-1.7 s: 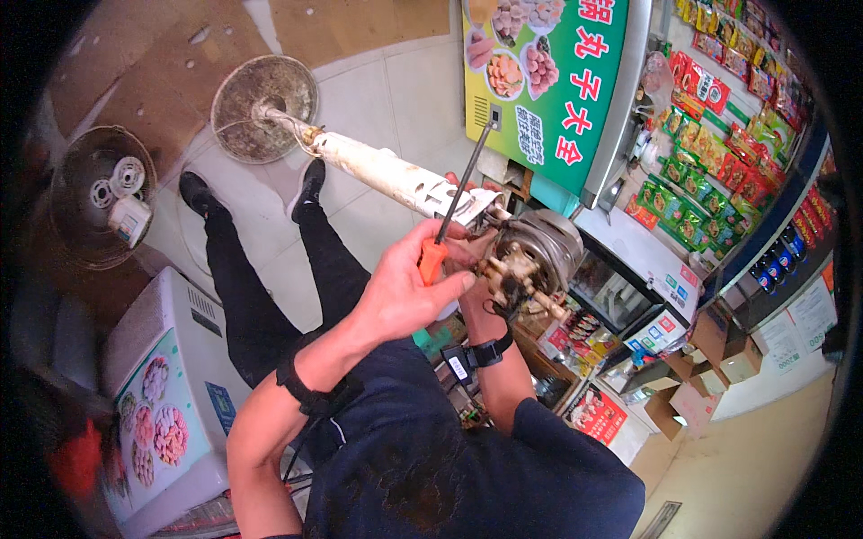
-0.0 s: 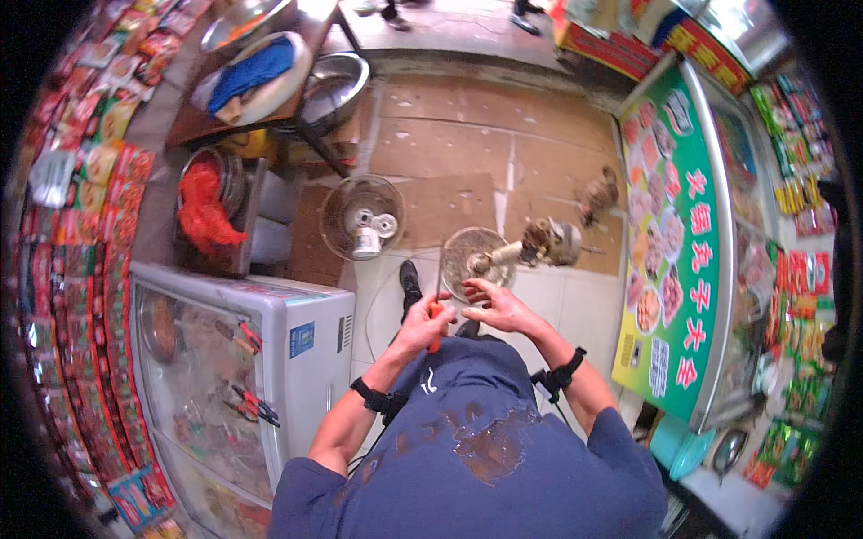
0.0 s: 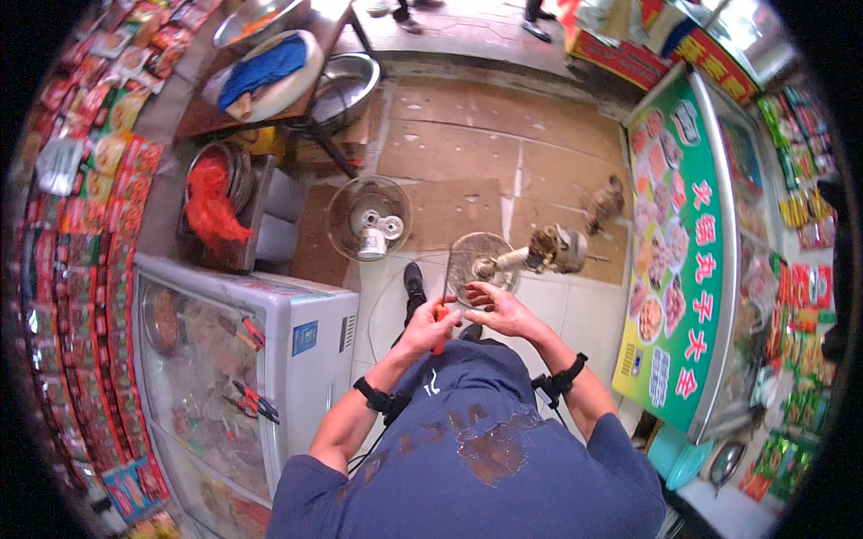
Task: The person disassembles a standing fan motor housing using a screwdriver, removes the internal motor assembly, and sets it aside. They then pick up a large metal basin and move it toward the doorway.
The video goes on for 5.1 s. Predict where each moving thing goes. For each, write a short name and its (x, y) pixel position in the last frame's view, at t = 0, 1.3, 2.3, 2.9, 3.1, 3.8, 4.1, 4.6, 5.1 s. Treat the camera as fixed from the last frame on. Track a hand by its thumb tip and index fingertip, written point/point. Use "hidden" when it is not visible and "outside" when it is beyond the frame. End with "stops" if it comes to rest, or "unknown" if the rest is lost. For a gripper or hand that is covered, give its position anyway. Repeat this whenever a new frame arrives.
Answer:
orange-handled screwdriver: (441, 306) (454, 314) hidden (290, 378) (275, 380) (253, 381) (249, 386) (249, 382) (248, 361)
left hand: (459, 312)/(457, 299) (463, 329)/(461, 317) (416, 326)/(411, 313) (285, 361)/(283, 367) (263, 369)/(263, 372) (260, 377)/(249, 377) (259, 384)/(253, 383) (264, 378)/(254, 377) (310, 329)/(291, 321)
right hand: (467, 317)/(469, 287) (487, 327)/(492, 299) (502, 312)/(503, 295) (483, 310)/(480, 289) (480, 310)/(479, 289) (484, 314)/(483, 294) (489, 314)/(488, 293) stops

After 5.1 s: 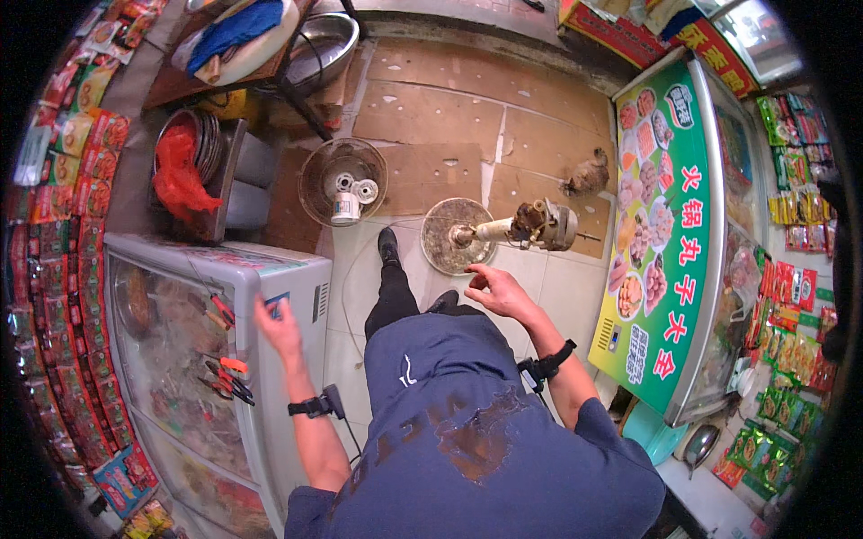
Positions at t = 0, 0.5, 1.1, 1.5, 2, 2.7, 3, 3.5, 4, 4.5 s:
large stainless steel basin: (318, 51) (318, 51) (318, 51) (318, 51) (318, 51) (318, 51) (317, 48) (313, 44) (319, 35) (358, 26)
left hand: (281, 303)/(261, 295) (388, 270)/(386, 257) (394, 276)/(393, 264) (360, 262)/(362, 253) (322, 104)/(331, 106) (336, 77)/(337, 81) (318, 77)/(326, 85) (308, 74)/(313, 77) (306, 77)/(310, 78) (332, 83)/(332, 86)
right hand: (468, 293)/(467, 271) (472, 299)/(475, 277) (467, 289)/(463, 268) (455, 291)/(451, 268) (437, 256)/(443, 239) (447, 151)/(455, 142) (475, 142)/(482, 137) (471, 120)/(477, 118) (462, 115)/(466, 115) (448, 113)/(453, 111)

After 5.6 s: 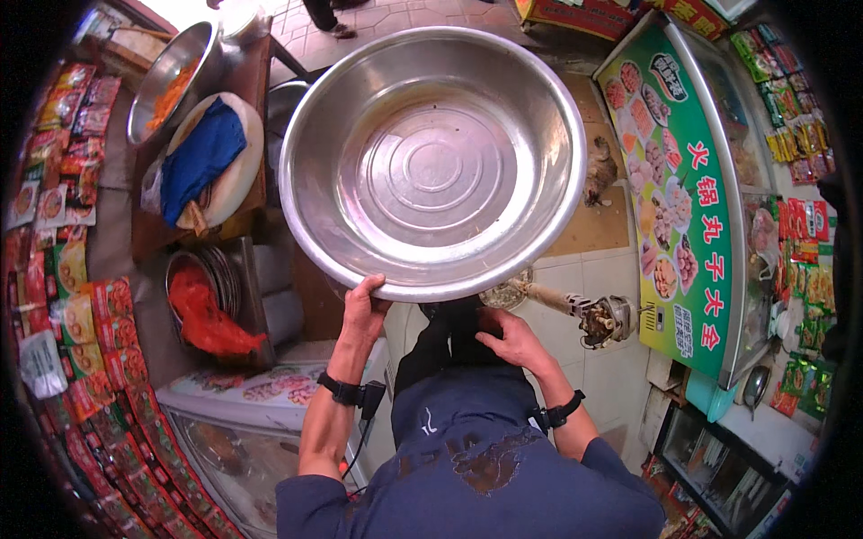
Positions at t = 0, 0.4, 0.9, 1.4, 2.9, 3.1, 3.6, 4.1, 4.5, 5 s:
large stainless steel basin: (433, 164) (420, 258) (364, 293) (328, 219) (183, 50) (161, 63) (144, 80) (149, 84) (148, 78) (160, 70)
left hand: (379, 275)/(380, 275) (393, 362)/(388, 356) (376, 401)/(363, 387) (342, 351)/(329, 334) (245, 120)/(238, 128) (218, 131)/(219, 133) (208, 102)/(209, 120) (214, 73)/(211, 98) (210, 80)/(209, 102) (222, 72)/(223, 87)
right hand: (479, 335)/(481, 309) (502, 356)/(498, 336) (489, 331)/(472, 334) (455, 288)/(454, 279) (289, 1)/(299, 16) outside/(260, 4) (174, 29)/(181, 27) (157, 53)/(161, 50) (148, 23)/(151, 29) (137, 49)/(141, 43)

